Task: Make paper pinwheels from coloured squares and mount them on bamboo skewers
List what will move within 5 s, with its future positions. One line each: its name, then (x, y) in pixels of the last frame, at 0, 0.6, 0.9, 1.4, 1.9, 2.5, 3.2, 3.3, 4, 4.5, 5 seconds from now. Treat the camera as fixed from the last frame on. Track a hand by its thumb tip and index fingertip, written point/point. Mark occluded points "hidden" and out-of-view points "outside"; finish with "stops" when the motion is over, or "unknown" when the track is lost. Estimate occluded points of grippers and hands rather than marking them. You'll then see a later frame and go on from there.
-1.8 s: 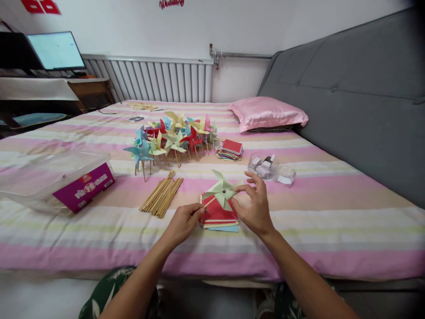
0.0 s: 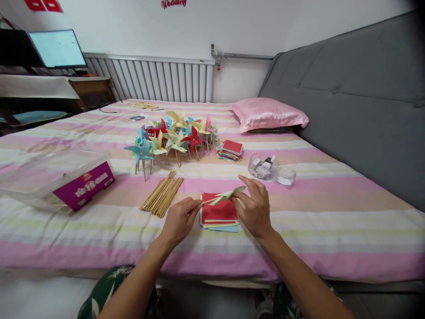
pale green paper pinwheel on a skewer: (227, 195) (218, 183) (209, 179) (212, 189) (217, 216) (222, 211) (219, 188) (221, 190) (228, 195) (215, 184) (212, 182)
left hand: (200, 205)/(205, 205) (201, 203)/(205, 208) (203, 205)/(206, 207) (205, 205)/(206, 204) (210, 217)/(213, 214) (208, 217)/(214, 219) (214, 218)/(210, 222) (217, 223)/(211, 227) (224, 230)/(219, 233) (218, 217)/(212, 222) (217, 214)/(211, 219)
right hand: (234, 195)/(232, 196) (238, 194)/(247, 180) (247, 188)/(252, 179) (235, 196)/(226, 196) (229, 218)/(226, 209) (237, 211)/(227, 206) (230, 202)/(228, 192) (231, 199)/(228, 193) (231, 195)/(230, 196) (225, 202)/(225, 205) (235, 193)/(230, 195)

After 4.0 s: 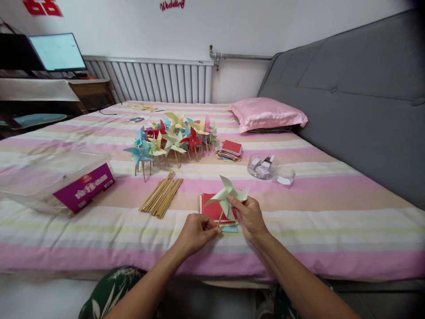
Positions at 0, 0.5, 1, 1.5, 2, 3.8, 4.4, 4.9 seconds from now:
pale green paper pinwheel on a skewer: (227, 195) (214, 184) (211, 183) (213, 181) (222, 183) (173, 146) stops
left hand: (223, 230)/(218, 234) (217, 217)/(211, 222) (216, 215)/(210, 220) (216, 214)/(212, 219) (217, 217)/(217, 216) (180, 164)/(174, 164) (182, 184)/(180, 188) (175, 221)/(174, 228)
right hand: (229, 196)/(229, 196) (223, 202)/(224, 205) (233, 193)/(228, 196) (212, 213)/(210, 210) (215, 209)/(215, 211) (216, 217)/(211, 220) (236, 195)/(234, 193) (249, 201)/(249, 202)

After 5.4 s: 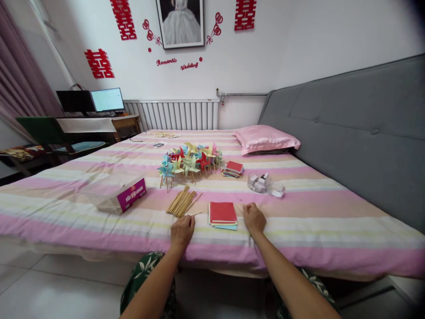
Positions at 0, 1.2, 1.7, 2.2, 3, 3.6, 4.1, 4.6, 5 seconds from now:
left hand: (192, 217)/(191, 223) (189, 203)/(189, 204) unknown
right hand: (246, 206)/(248, 209) (247, 205)/(248, 208) (247, 205)/(248, 208) (246, 206)/(247, 207) (242, 206)/(241, 205) (239, 212)/(241, 209) (224, 211)/(225, 201) (223, 210)/(226, 201) (232, 212)/(228, 203)

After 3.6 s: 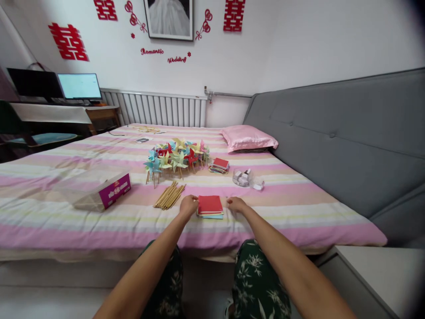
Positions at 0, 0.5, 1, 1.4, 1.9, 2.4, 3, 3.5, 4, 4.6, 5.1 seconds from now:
left hand: (200, 198)/(197, 196) (199, 193)/(203, 190) (196, 187)/(197, 187) (203, 209)/(206, 202) (205, 211)/(206, 203) (201, 210)/(206, 203) (202, 207)/(207, 204) stops
right hand: (225, 205)/(226, 201) (211, 204)/(212, 195) (210, 203)/(212, 195) (218, 205)/(215, 196) (218, 212)/(212, 201) (216, 211)/(211, 201) (217, 209)/(211, 202) (211, 210)/(212, 203) stops

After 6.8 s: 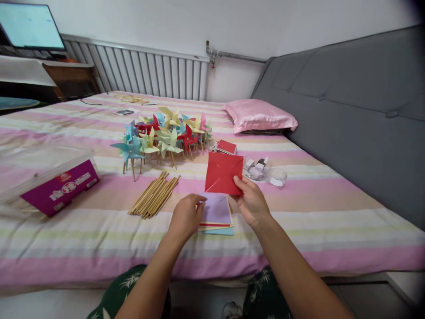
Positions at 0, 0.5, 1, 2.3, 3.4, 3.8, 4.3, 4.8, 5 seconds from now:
red paper square with diagonal slits: (224, 174) (204, 195) (202, 200) (198, 193) (206, 205) (206, 205) (206, 205) (203, 200) (205, 202)
left hand: (204, 204)/(209, 203) (194, 183)/(201, 183) (202, 193)/(200, 188) (189, 186)/(187, 182) (206, 199)/(207, 202) (208, 200)/(208, 202) (213, 204)/(210, 202) (208, 198)/(205, 194) (209, 199)/(207, 196)
right hand: (233, 176)/(231, 174) (214, 189)/(210, 190) (214, 188)/(211, 191) (207, 209)/(204, 210) (212, 203)/(215, 208) (212, 203)/(215, 208) (211, 204)/(215, 208) (211, 200)/(217, 174) (211, 198)/(214, 178)

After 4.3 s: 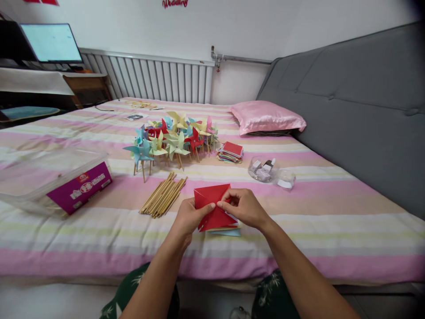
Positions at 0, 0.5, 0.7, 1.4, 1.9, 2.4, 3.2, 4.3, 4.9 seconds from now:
red paper square with diagonal slits: (214, 205) (211, 200) (213, 201) (214, 201) (205, 196) (200, 193) (204, 192) (208, 192) (207, 194)
left hand: (221, 204)/(218, 201) (216, 198)/(213, 194) (217, 199)/(214, 195) (218, 201)/(215, 197) (208, 194)/(204, 190) (200, 192)/(197, 187) (207, 194)/(203, 191) (213, 194)/(210, 193) (212, 195)/(208, 193)
right hand: (219, 204)/(222, 208) (218, 200)/(224, 175) (219, 198)/(221, 178) (220, 197)/(222, 182) (222, 192)/(226, 176) (216, 209)/(205, 200) (212, 199)/(212, 203) (215, 196)/(219, 203) (214, 197)/(222, 197)

